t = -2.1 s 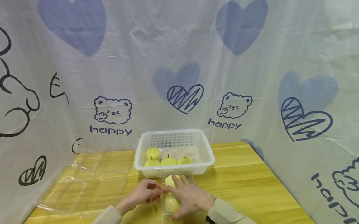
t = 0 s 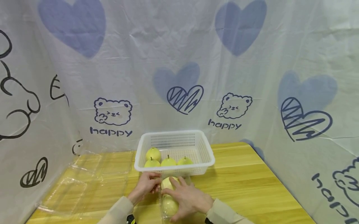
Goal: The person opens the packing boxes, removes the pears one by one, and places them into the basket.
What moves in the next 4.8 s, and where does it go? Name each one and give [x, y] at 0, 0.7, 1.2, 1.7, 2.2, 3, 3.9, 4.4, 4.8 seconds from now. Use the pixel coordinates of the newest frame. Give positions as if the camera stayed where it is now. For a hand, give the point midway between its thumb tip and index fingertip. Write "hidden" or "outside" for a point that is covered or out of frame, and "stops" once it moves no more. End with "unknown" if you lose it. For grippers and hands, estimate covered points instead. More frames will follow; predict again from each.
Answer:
clear plastic clamshell box: [177, 198] [176, 200] [178, 200] [183, 198] [189, 198] [191, 196] stops
left hand: [162, 175] [161, 178] [160, 179] [161, 179] [160, 179] [162, 176] [162, 177] [174, 187] [176, 196]
right hand: [164, 201] [164, 202] [175, 197] [190, 176] [204, 175] [213, 182] [210, 178] [207, 162] [200, 162]

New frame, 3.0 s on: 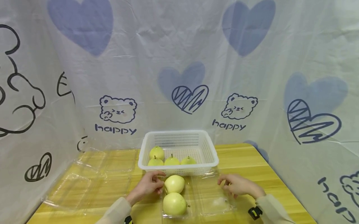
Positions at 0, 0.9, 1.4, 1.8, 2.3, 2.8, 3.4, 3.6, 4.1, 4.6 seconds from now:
yellow pear: [174, 204] [174, 204] [174, 204] [178, 204] [179, 204] [181, 202] [182, 199] [181, 194] [179, 182] [171, 160]
left hand: [165, 175] [166, 176] [178, 186] [180, 195] [181, 199] [184, 198] [184, 195] [183, 190] [180, 180] [174, 153]
right hand: [216, 183] [213, 179] [210, 162] [204, 163] stops

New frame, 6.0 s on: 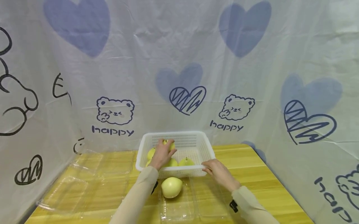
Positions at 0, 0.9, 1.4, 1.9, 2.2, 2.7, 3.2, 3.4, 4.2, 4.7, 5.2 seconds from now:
yellow pear: [168, 146] [171, 149] [171, 151] [172, 154] stops
left hand: [175, 143] [177, 148] [177, 151] [175, 150] [173, 150] [172, 156] [164, 161] [163, 162] [151, 158] [141, 154] [139, 153]
right hand: [199, 165] [200, 165] [199, 165] [199, 165] [199, 165] [199, 164] [197, 164] [194, 165] [180, 179] [172, 182] [169, 186]

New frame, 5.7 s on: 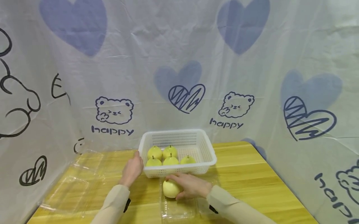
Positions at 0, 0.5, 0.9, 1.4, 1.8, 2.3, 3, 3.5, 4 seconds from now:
yellow pear: [172, 188] [174, 188] [178, 186] [180, 177] [188, 156] [198, 150] [198, 149] [198, 151] [196, 154]
right hand: [170, 185] [171, 185] [174, 182] [178, 173] [184, 155] [194, 148] [195, 147] [194, 149] [193, 153]

